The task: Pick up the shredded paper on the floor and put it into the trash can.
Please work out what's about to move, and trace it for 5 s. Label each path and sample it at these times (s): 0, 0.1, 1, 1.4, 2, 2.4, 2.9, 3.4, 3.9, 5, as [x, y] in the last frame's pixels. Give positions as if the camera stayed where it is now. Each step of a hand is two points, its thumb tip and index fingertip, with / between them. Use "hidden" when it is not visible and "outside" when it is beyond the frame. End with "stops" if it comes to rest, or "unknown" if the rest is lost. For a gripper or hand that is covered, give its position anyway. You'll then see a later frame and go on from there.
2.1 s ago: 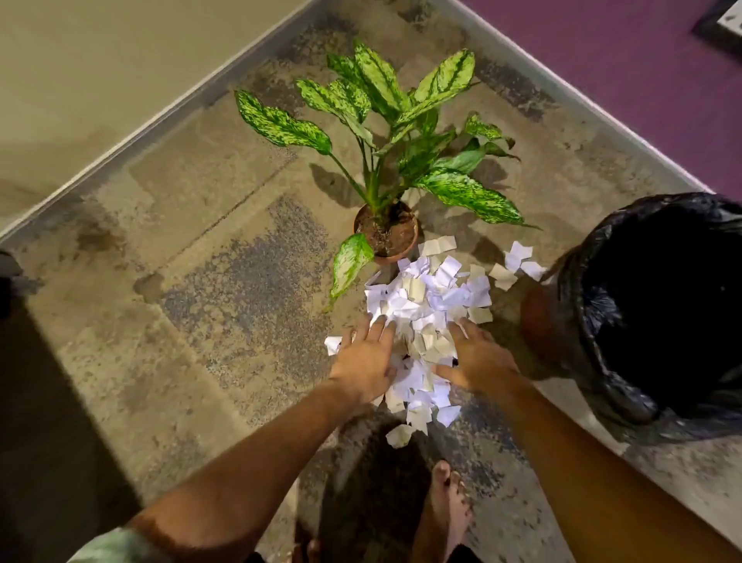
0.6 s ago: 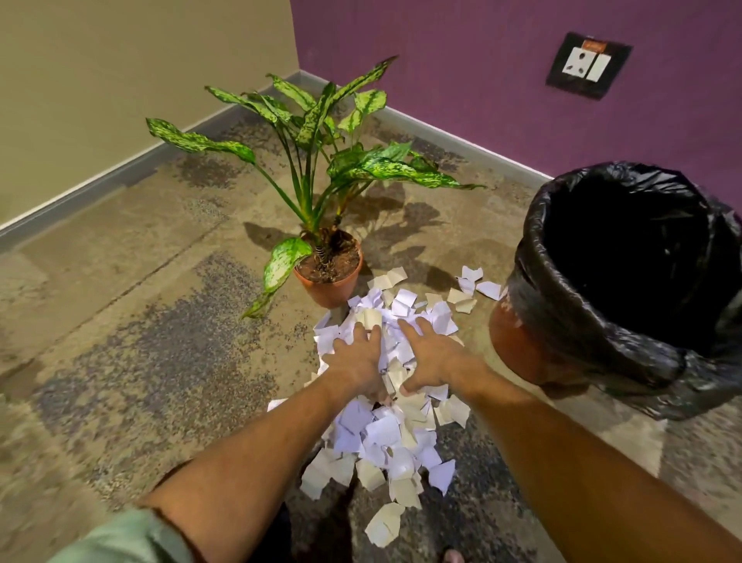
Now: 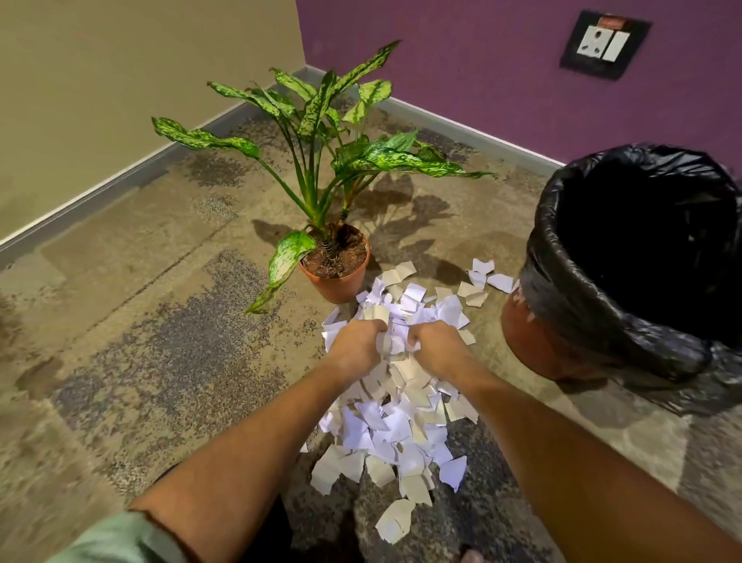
pile of torn paper scraps: [394, 400] [394, 400] [394, 400] [394, 400] [394, 400] [394, 400] [390, 377] [393, 371] [393, 354] [417, 392]
handful of paper scraps: [394, 337] [393, 335] [513, 219] [667, 212] hidden hidden hidden hidden hidden hidden
left hand: [373, 355]/[384, 330] [375, 353]/[385, 329] [499, 240]/[500, 212] [638, 225]/[640, 195] [550, 320]/[536, 255] [414, 460]/[374, 373] [397, 520]/[361, 434] [384, 458]/[357, 379] [391, 441]/[375, 383] [398, 358]/[398, 350]
right hand: [421, 349]/[410, 338] [411, 352]/[398, 329] [575, 206]/[567, 214] [721, 235]/[699, 238] [662, 267]/[672, 235] [476, 477]/[525, 417] [408, 475]/[437, 398] [399, 478]/[449, 393] [416, 437]/[407, 384] [497, 380]/[456, 336]

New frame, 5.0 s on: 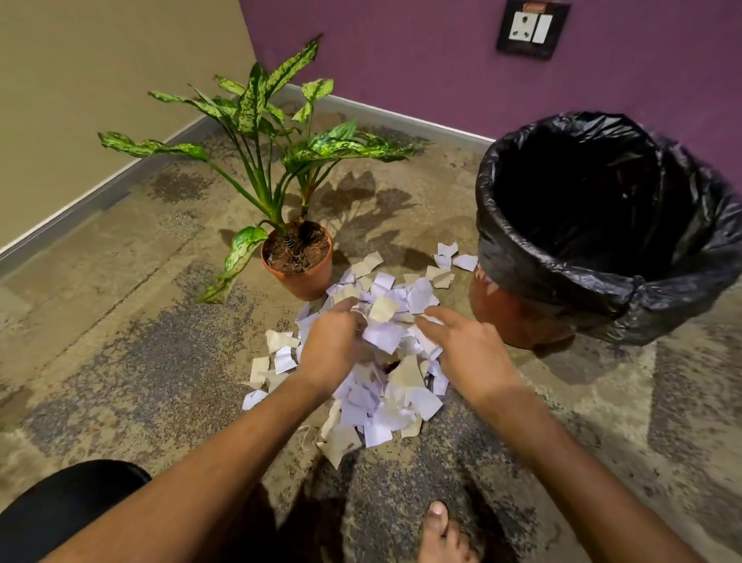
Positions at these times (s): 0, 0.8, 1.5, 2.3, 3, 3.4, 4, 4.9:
pile of torn paper scraps: [383, 371] [383, 371] [383, 371] [374, 348] [376, 331] [380, 335] stops
handful of paper scraps: [385, 325] [528, 195] [574, 253] hidden hidden hidden hidden hidden
left hand: [363, 339]/[363, 331] [477, 193]/[498, 188] [527, 194]/[564, 156] [322, 368]/[319, 332] [297, 381]/[306, 349] [335, 373]/[322, 336] [346, 432]/[313, 392] [360, 359]/[365, 316]
right hand: [456, 345]/[414, 309] [584, 217]/[572, 183] [648, 212]/[644, 159] [376, 468]/[369, 454] [423, 424]/[391, 397] [427, 390]/[427, 361] [416, 433]/[423, 358] [395, 352]/[377, 323]

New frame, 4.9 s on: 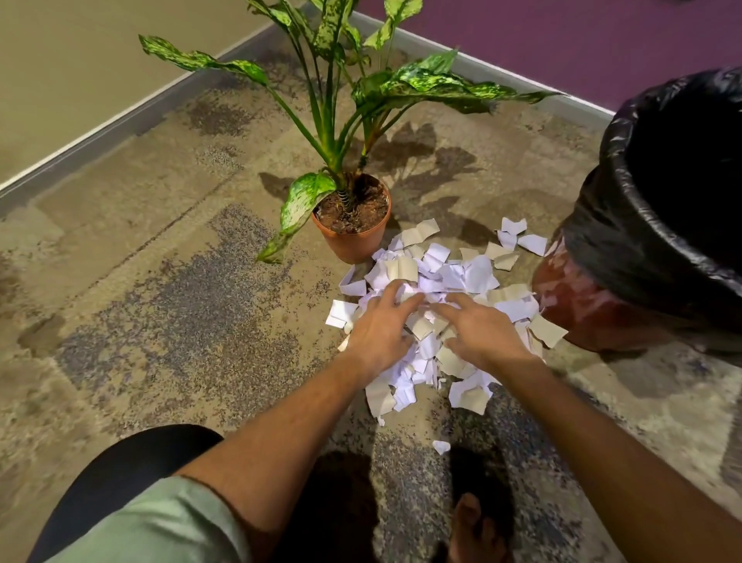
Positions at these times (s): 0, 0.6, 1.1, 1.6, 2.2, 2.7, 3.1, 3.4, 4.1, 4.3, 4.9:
pile of torn paper scraps: [431, 319] [445, 325] [445, 325] [445, 325] [445, 325] [445, 325] [445, 325] [445, 325] [429, 319] [427, 318] [443, 320]
handful of paper scraps: hidden [434, 325] [441, 297] [634, 162] outside hidden hidden hidden hidden hidden hidden
left hand: [409, 338]/[420, 292] [412, 338]/[413, 315] [400, 300]/[404, 297] [579, 186]/[577, 185] outside [445, 286]/[445, 273] [364, 417]/[320, 352] [324, 408]/[324, 379] [376, 390]/[380, 338] [371, 376]/[379, 341] [388, 320]/[395, 310]
right hand: [448, 336]/[431, 301] [460, 356]/[451, 326] [493, 319]/[477, 297] [670, 206]/[682, 161] outside [557, 302]/[572, 242] [473, 411]/[492, 355] [475, 401]/[482, 361] [442, 376]/[412, 300] [443, 360]/[405, 316] [477, 338]/[471, 335]

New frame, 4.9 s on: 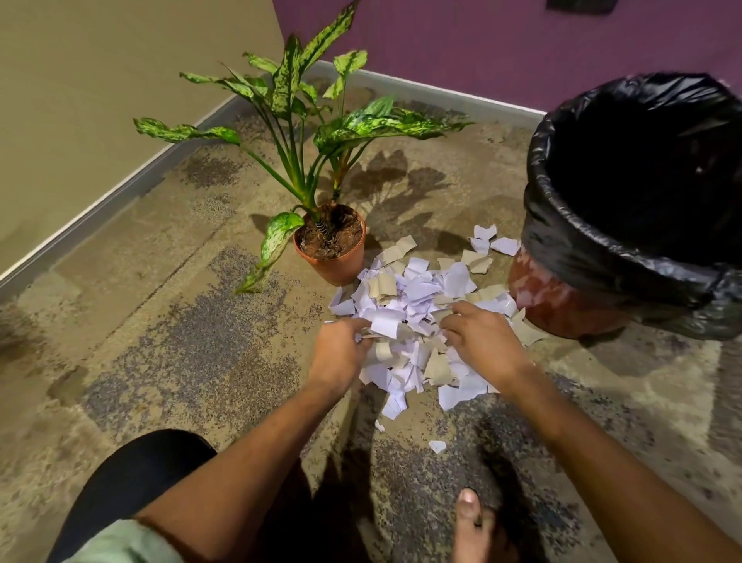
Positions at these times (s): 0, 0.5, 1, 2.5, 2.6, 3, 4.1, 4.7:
pile of torn paper scraps: [420, 325] [420, 325] [420, 325] [420, 325] [420, 325] [399, 315] [425, 325] [425, 325]
handful of paper scraps: [394, 324] [524, 213] [640, 149] hidden hidden hidden hidden hidden
handful of white paper scraps: hidden hidden hidden hidden hidden hidden [572, 176] [622, 236]
handful of beige paper scraps: hidden hidden hidden hidden hidden hidden [455, 245] [659, 111]
left hand: [370, 332]/[377, 322] [498, 245]/[511, 239] [630, 152]/[617, 142] [382, 362]/[362, 305] [389, 368]/[373, 304] [386, 361]/[401, 311] [441, 247]/[439, 231] [634, 96]/[648, 73]
right hand: [454, 339]/[447, 337] [548, 243]/[546, 227] [682, 185]/[672, 180] [473, 405]/[498, 333] [466, 395]/[488, 325] [441, 372]/[431, 335] [614, 172]/[601, 149] [699, 156]/[684, 111]

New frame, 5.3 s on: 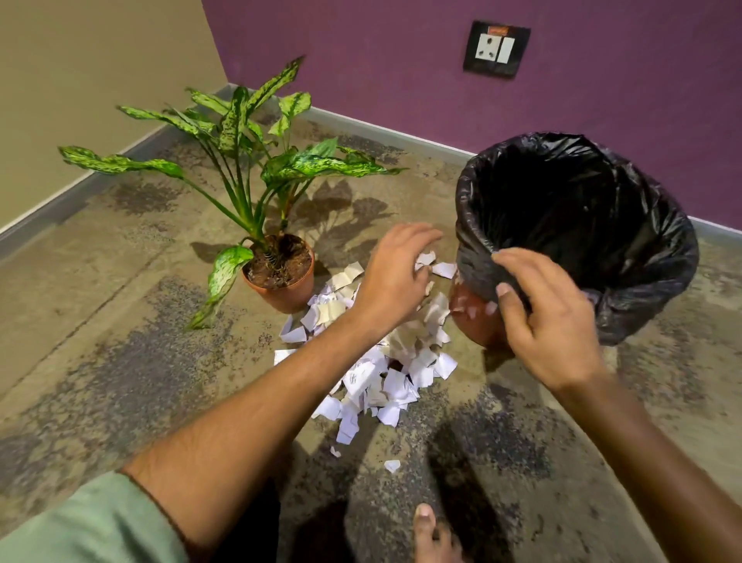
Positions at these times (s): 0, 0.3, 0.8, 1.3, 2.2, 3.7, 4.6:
small bunch of paper scraps: hidden hidden hidden [346, 427] [355, 411] [540, 212] hidden
left hand: [426, 269]/[438, 234] [342, 362]/[344, 339] [324, 442]/[321, 434] [321, 444]/[332, 440] [344, 439]/[358, 425] [513, 212]/[522, 208] [348, 413]/[350, 369]
right hand: [510, 282]/[500, 257] [407, 426]/[405, 423] [401, 478]/[393, 473] [394, 451]/[385, 453] [408, 395]/[395, 387] [586, 261]/[576, 218] [432, 424]/[400, 368]

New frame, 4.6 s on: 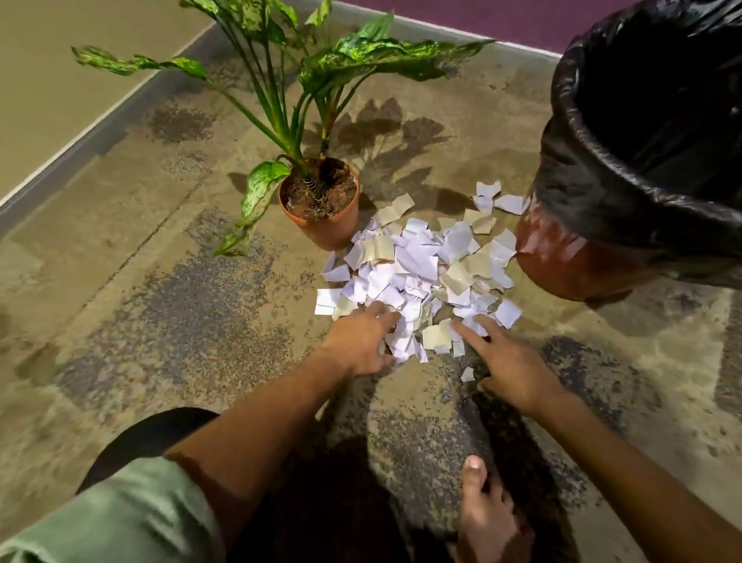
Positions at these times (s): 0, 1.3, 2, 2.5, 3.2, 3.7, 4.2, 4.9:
handful of white paper scraps: hidden [479, 245] [704, 173] hidden hidden hidden hidden hidden
small bunch of paper scraps: hidden [398, 283] [732, 65] hidden hidden hidden hidden hidden
white paper scrap: hidden hidden hidden hidden [409, 341] [409, 341] [410, 342] [562, 137]
small paper scrap: hidden hidden hidden hidden hidden hidden [389, 330] [451, 198]
left hand: [396, 358]/[398, 312] [405, 290]/[406, 289] [703, 86]/[719, 60] [494, 199]/[497, 183] [326, 349]/[327, 336] [353, 349]/[360, 347] [377, 370]/[397, 342] [450, 192]/[451, 186]
right hand: [488, 375]/[455, 313] [524, 241]/[522, 236] [734, 174]/[729, 127] [582, 273]/[565, 260] [426, 369]/[429, 324] [434, 353]/[429, 362] [423, 356]/[408, 331] [627, 179]/[599, 151]

